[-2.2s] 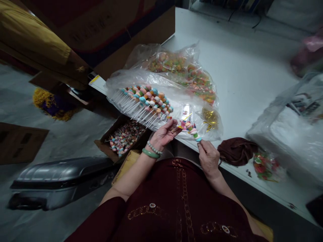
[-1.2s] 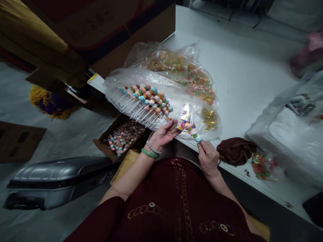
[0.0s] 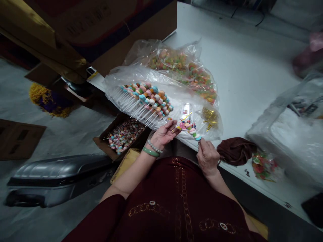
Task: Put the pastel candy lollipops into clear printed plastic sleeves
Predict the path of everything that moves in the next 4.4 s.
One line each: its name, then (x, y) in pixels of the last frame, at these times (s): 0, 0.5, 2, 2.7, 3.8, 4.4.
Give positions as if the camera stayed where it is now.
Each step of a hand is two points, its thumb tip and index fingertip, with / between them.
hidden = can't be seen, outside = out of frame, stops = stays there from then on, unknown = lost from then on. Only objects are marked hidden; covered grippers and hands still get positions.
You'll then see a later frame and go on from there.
pastel lollipop with blue, green and pink candies: (193, 132) (193, 131) (200, 123) (196, 124) (192, 118) (201, 129)
clear printed plastic sleeve: (173, 122) (173, 122) (186, 126) (187, 129) (183, 125) (178, 123)
left hand: (172, 122)/(173, 122) (172, 121)/(172, 121) (189, 130)/(189, 127) (190, 132)/(191, 127) (188, 126)/(186, 129) (179, 120)/(181, 125)
right hand: (202, 144)/(199, 139) (201, 144)/(198, 137) (193, 133)/(193, 134) (190, 134)/(191, 135) (188, 128)/(189, 133) (203, 139)/(199, 144)

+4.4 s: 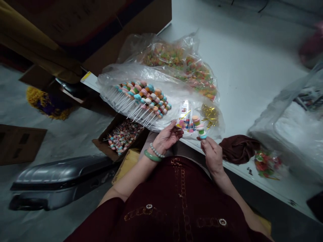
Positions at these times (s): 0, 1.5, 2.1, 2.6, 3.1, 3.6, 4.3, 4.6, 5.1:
pastel lollipop with blue, green and pink candies: (200, 128) (184, 137) (186, 135) (182, 133) (181, 132) (180, 131) (180, 131) (179, 129) (179, 125)
clear printed plastic sleeve: (176, 123) (173, 124) (175, 125) (173, 123) (173, 124) (172, 122) (169, 121) (174, 123) (175, 121)
left hand: (177, 119)/(179, 125) (179, 125)/(182, 129) (179, 124)/(181, 130) (181, 125)/(181, 125) (178, 121)/(178, 121) (178, 122)/(176, 121) (180, 125)/(178, 122) (184, 127)/(183, 124) (187, 128)/(186, 126)
right hand: (202, 139)/(199, 145) (189, 148)/(187, 150) (193, 145)/(189, 141) (185, 142)/(183, 143) (183, 140)/(183, 143) (184, 139)/(184, 140) (186, 139)/(184, 141) (182, 138)/(183, 140) (184, 133)/(186, 140)

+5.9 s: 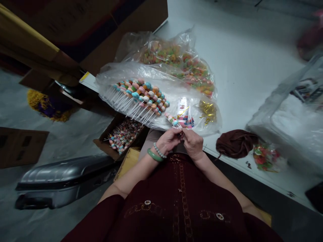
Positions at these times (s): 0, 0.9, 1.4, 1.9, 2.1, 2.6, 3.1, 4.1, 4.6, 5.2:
pastel lollipop with blue, green and pink candies: (173, 122) (174, 125) (175, 117) (168, 116) (169, 116) (172, 118) (177, 146) (174, 131) (153, 146) hidden
clear printed plastic sleeve: (171, 119) (172, 123) (177, 114) (169, 113) (170, 113) (174, 115) (181, 147) (172, 135) (150, 146) hidden
gold twist tie: (184, 108) (184, 108) (184, 108) (179, 113) (178, 115) (168, 124) (167, 146) (162, 149) (160, 150) hidden
left hand: (185, 127)/(184, 128) (184, 133)/(186, 136) (172, 126)/(172, 129) (166, 123)/(165, 128) (168, 122)/(167, 128) (173, 123)/(170, 130) (171, 144)/(168, 146) (170, 122)/(181, 137) (154, 151)/(157, 144) (167, 133)/(169, 132)
right hand: (185, 133)/(180, 129) (182, 134)/(182, 138) (179, 114)/(179, 115) (187, 109)/(185, 111) (179, 116)/(176, 116) (173, 126)/(172, 128) (170, 147)/(164, 141) (176, 127)/(178, 129) (160, 148)/(163, 148) (184, 114)/(188, 115)

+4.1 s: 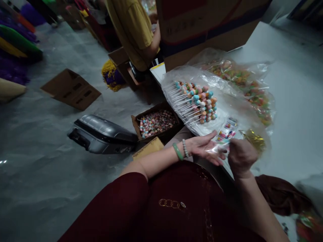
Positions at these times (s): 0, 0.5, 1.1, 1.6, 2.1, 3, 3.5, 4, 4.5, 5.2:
pastel lollipop with blue, green and pink candies: (222, 145) (191, 147) hidden hidden hidden hidden hidden hidden hidden hidden
clear printed plastic sleeve: (218, 147) (189, 145) hidden hidden hidden hidden hidden hidden hidden hidden
pastel lollipop with white and orange candies: hidden hidden hidden hidden hidden (202, 107) (218, 129) (240, 141) (232, 141) (222, 140)
clear printed plastic sleeve: hidden hidden (227, 131) (228, 130) (218, 136) (173, 113) (196, 125) (230, 141) (220, 147) (214, 147)
left hand: (225, 135)/(226, 154) (190, 152)/(193, 148) (208, 143)/(209, 143) (231, 137)/(226, 135) (227, 137)/(224, 139) (180, 114)/(177, 116) (203, 125)/(200, 128) (236, 153)/(229, 154) (226, 154)/(221, 150) (219, 151)/(213, 151)
right hand: (225, 142)/(227, 145) (200, 152)/(201, 155) (227, 134)/(229, 136) (234, 142)/(229, 142) (221, 139)/(222, 146) (194, 104)/(195, 106) (215, 142)/(212, 143) (231, 153)/(228, 153) (225, 156)/(222, 158) (216, 154)/(216, 157)

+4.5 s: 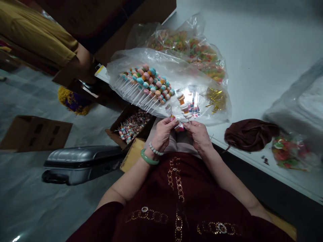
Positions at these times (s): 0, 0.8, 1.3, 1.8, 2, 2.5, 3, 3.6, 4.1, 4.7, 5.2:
pastel lollipop with white and orange candies: (184, 106) (176, 109) (178, 108) (181, 122) (182, 127) (179, 128) (177, 128) (173, 128) stops
clear printed plastic sleeve: (176, 117) (172, 120) (174, 124) (164, 117) (163, 117) (160, 115) (163, 113) (163, 114) (160, 116) (156, 116) (159, 118)
left hand: (181, 120)/(179, 119) (176, 121)/(175, 124) (177, 124)/(177, 125) (164, 112)/(165, 117) (162, 113)/(164, 116) (163, 113)/(163, 116) (168, 118)/(171, 121) (165, 116)/(171, 118) (168, 116)/(171, 120) (164, 116)/(167, 120) (167, 118)/(172, 125)
right hand: (183, 123)/(184, 126) (176, 125)/(179, 128) (178, 124)/(180, 129) unknown

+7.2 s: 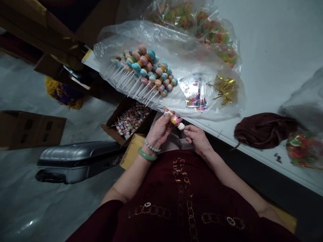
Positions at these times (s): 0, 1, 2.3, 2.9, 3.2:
clear printed plastic sleeve: (168, 113) (176, 112) (169, 114) (173, 116) (175, 112)
left hand: (171, 112)/(175, 114) (182, 123)/(181, 124) (178, 115)/(185, 121) (184, 118)/(192, 123) (180, 113)/(187, 116)
right hand: (184, 131)/(182, 131) (186, 128)/(185, 130) (183, 130)/(182, 129) (179, 127)/(182, 135) (183, 122)/(183, 129)

